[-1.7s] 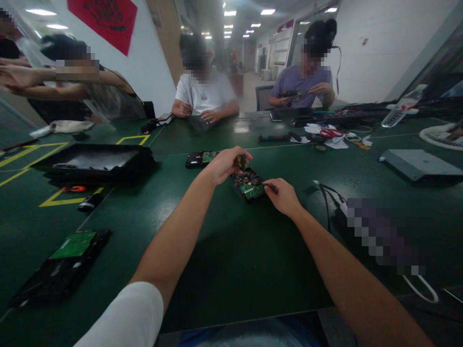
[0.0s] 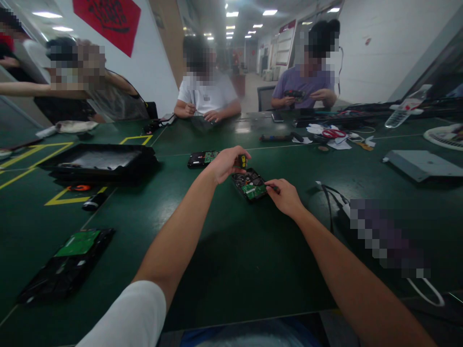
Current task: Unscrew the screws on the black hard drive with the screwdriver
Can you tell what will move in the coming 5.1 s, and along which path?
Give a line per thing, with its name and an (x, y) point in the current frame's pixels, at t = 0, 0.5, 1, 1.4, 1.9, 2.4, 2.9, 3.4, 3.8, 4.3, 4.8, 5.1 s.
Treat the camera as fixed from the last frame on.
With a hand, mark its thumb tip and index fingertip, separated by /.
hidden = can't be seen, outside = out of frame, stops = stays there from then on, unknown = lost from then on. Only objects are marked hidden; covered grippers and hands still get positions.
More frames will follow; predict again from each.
left hand: (247, 152)/(249, 156) (248, 153)/(250, 158) (244, 151)/(248, 156) (246, 150)/(248, 155) (247, 152)/(249, 157) (248, 152)/(250, 157) (247, 149)/(248, 157) (244, 152)/(249, 159) (248, 151)/(251, 160) (246, 151)/(250, 160) (249, 150)/(251, 163) (249, 152)/(253, 165)

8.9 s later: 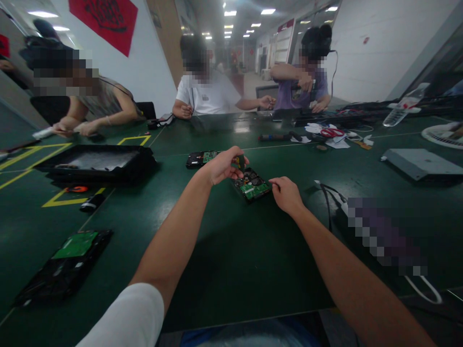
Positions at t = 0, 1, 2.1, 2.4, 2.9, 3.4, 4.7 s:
right hand: (275, 184)/(268, 181) (266, 181)/(260, 176) (273, 180)/(271, 180) (278, 178)/(273, 179) (272, 183)/(267, 176) (278, 179)/(271, 178) (273, 182)/(273, 180)

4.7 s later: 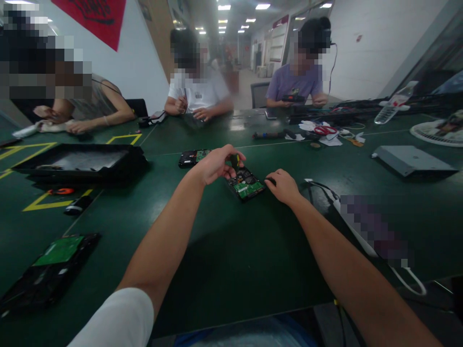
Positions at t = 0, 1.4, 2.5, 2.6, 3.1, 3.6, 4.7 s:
right hand: (267, 180)/(267, 178) (268, 180)/(266, 178) (274, 176)/(274, 178) stops

